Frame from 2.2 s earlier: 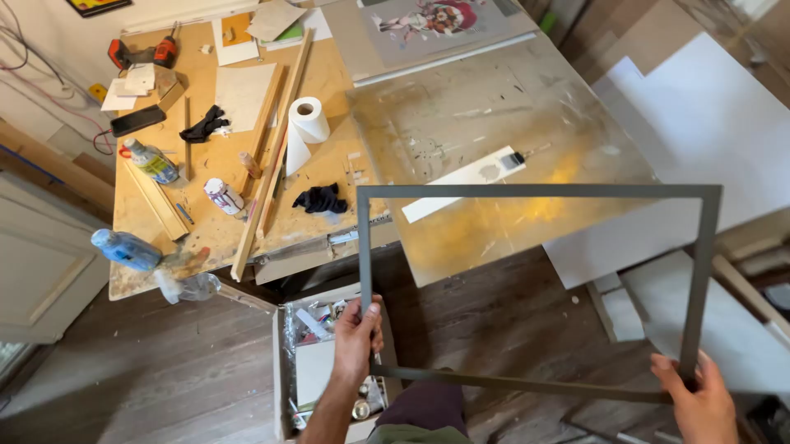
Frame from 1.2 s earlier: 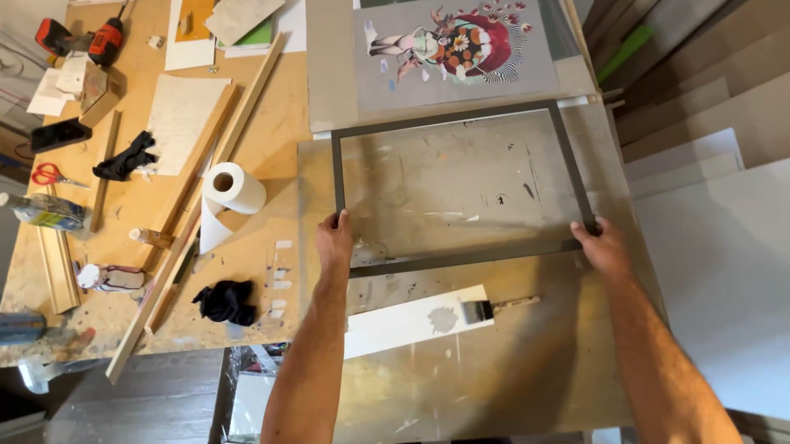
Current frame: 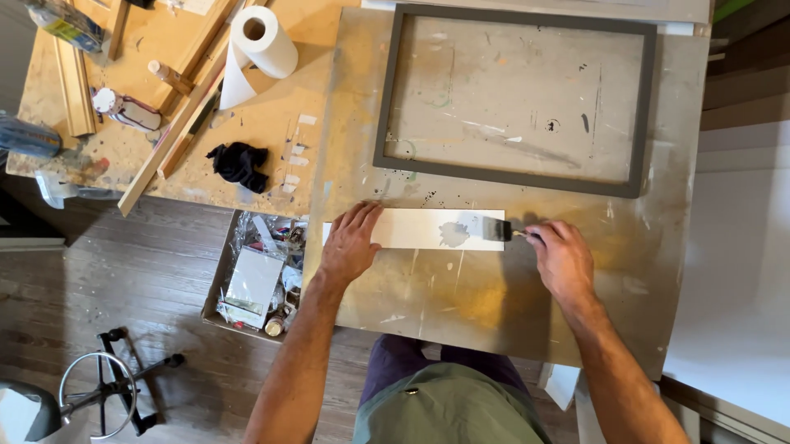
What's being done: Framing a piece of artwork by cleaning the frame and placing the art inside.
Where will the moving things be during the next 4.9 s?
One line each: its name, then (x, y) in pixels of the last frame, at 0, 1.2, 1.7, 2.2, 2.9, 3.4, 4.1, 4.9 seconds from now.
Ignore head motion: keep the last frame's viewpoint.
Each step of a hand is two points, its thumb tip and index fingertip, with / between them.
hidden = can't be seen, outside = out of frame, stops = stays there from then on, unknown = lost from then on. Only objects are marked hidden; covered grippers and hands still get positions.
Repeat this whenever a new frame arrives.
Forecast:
white card strip with grey paint spot: (417, 229) (271, 263) (241, 341) (259, 258) stops
foam brush with wooden handle: (504, 231) (403, 253) (281, 312) (338, 321) (217, 275) (215, 255) (169, 256) (51, 272)
left hand: (379, 248)/(381, 207) (273, 330)/(240, 303) (261, 381)/(241, 367) (272, 324)/(241, 306) (244, 389)/(230, 395) (214, 429)/outside (206, 415)/(198, 433) (114, 391)/(107, 387)
right hand: (530, 241)/(529, 231) (432, 272)/(427, 268) (331, 327)/(333, 322) (379, 337)/(378, 334) (261, 283)/(259, 284) (259, 264)/(258, 265) (216, 265)/(217, 266) (95, 299)/(100, 289)

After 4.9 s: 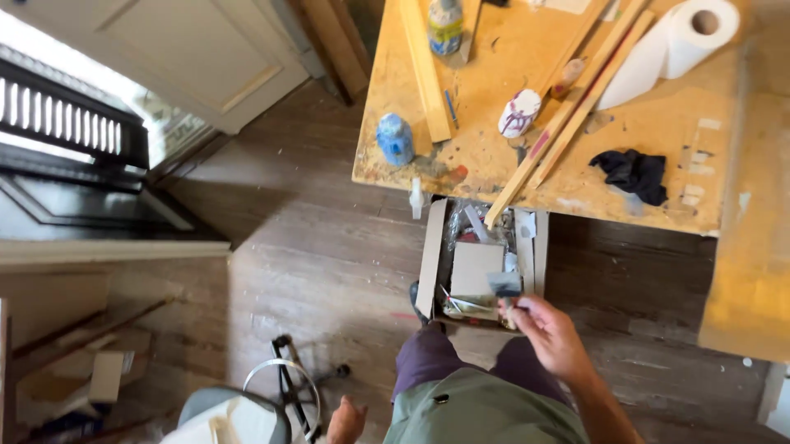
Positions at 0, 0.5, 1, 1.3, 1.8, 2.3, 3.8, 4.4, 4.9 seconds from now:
foam brush with wooden handle: (505, 290) (547, 307) (601, 264) (607, 267) (610, 345) (707, 413) (394, 344) (244, 257) (80, 175)
clear spray bottle: (417, 197) (417, 197) (417, 197) (417, 197) (417, 197) (417, 197) (417, 197) (415, 191) (271, 172)
left hand: (366, 406)/(351, 401) (364, 335)/(355, 326) (399, 316)/(388, 310) (365, 327)/(355, 322) (425, 297)/(418, 299) outside/(694, 440) (409, 380)/(412, 361) (259, 276)/(267, 269) (92, 187)/(109, 180)
right hand: (515, 319)/(502, 307) (548, 334)/(537, 323) (608, 290)/(594, 280) (608, 293)/(594, 284) (604, 372)/(597, 360) outside/(686, 425) (494, 308)/(507, 272) (445, 190)/(453, 187) (306, 179)/(313, 168)

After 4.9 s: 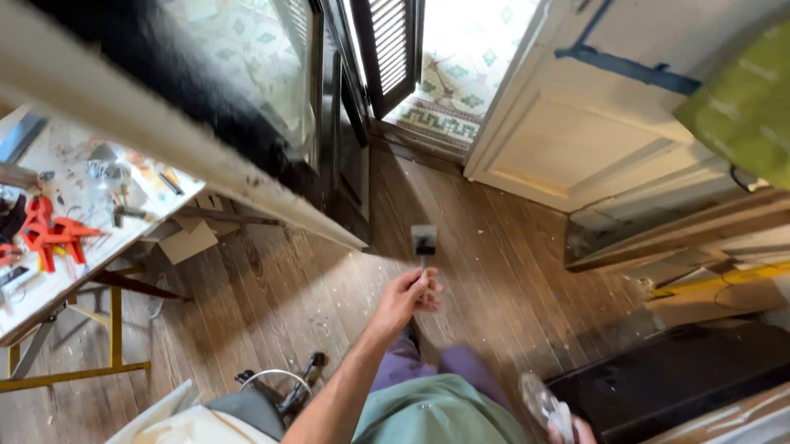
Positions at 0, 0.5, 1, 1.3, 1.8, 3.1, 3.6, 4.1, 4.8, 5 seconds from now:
foam brush with wooden handle: (425, 245) (438, 71) outside outside outside outside outside outside outside outside
clear spray bottle: (544, 405) (517, 128) outside outside outside outside outside outside outside outside
left hand: (427, 278)/(437, 273) (443, 97)/(449, 100) outside outside outside outside outside outside outside outside
right hand: (550, 423)/(560, 413) (537, 171)/(544, 166) outside outside outside outside outside outside outside outside

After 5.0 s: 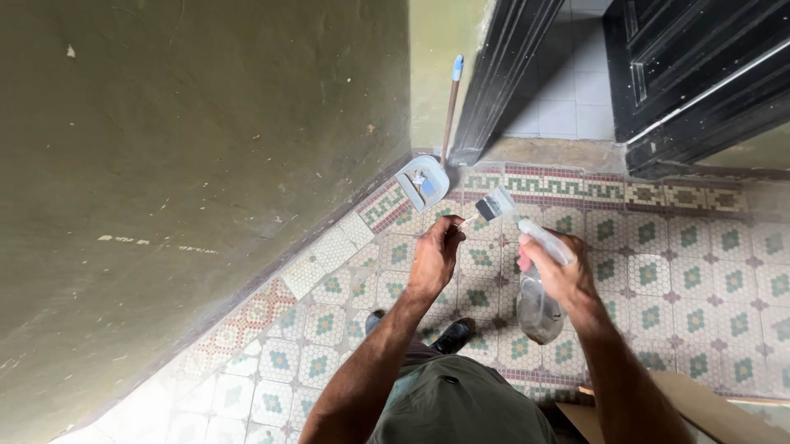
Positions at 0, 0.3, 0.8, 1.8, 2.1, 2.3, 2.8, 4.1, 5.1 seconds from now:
foam brush with wooden handle: (490, 207) (489, 198) (496, 199) (504, 195) (515, 199) (518, 202) (513, 208) (443, 275) (311, 408)
clear spray bottle: (539, 296) (536, 287) (537, 288) (561, 301) (559, 292) (568, 292) (579, 302) (408, 406) outside
left hand: (463, 236)/(464, 225) (464, 228)/(464, 222) (465, 224)/(481, 226) (468, 215)/(476, 222) (479, 220)/(495, 233) (483, 223)/(492, 234) (478, 220)/(468, 215) (411, 262)/(410, 255) (289, 417)/(295, 400)
right hand: (519, 241)/(525, 266) (519, 237)/(525, 260) (532, 236)/(526, 256) (556, 245)/(547, 274) (570, 244)/(552, 262) (577, 236)/(559, 261) (569, 247)/(556, 271) (440, 368)/(427, 367) outside

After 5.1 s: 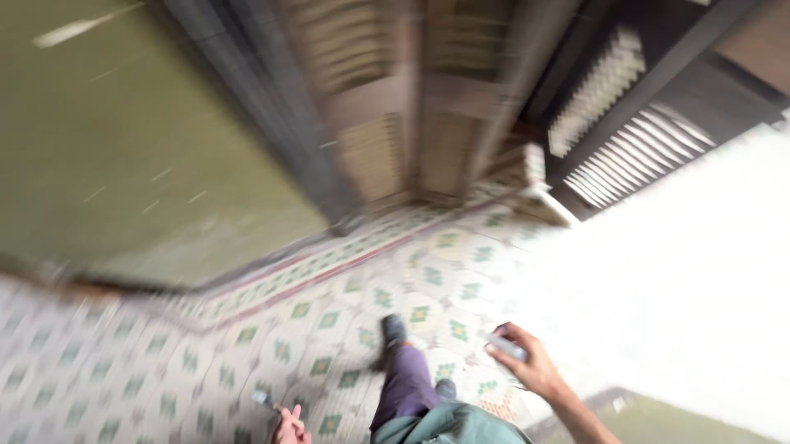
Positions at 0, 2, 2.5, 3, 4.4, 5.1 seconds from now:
foam brush with wooden handle: (265, 402) outside outside outside outside outside
clear spray bottle: (509, 353) hidden hidden outside outside hidden
left hand: (284, 402)/(298, 403) outside outside outside outside outside

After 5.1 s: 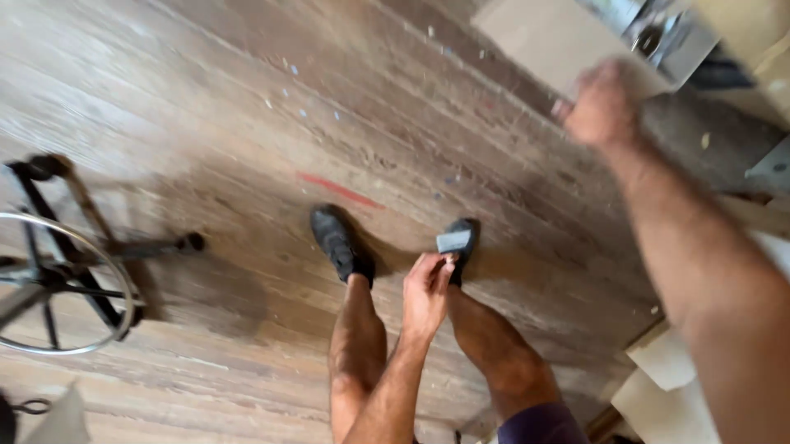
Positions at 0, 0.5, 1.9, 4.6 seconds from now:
foam brush with wooden handle: (453, 244) (451, 239) (467, 223) (470, 215)
cardboard box of trash: (605, 43) (591, 73) (528, 140) (528, 140)
clear plastic scrap: hidden hidden (582, 182) (580, 163)
crumpled white and blue wrapper: hidden hidden (593, 105) (653, 121)
left hand: (452, 261)/(455, 256) (455, 262)/(458, 256) (472, 249)/(471, 238) (476, 242)/(474, 231)
right hand: (560, 108)/(578, 86) (542, 97)/(564, 69) (605, 168)/(607, 161) (675, 140)/(667, 136)

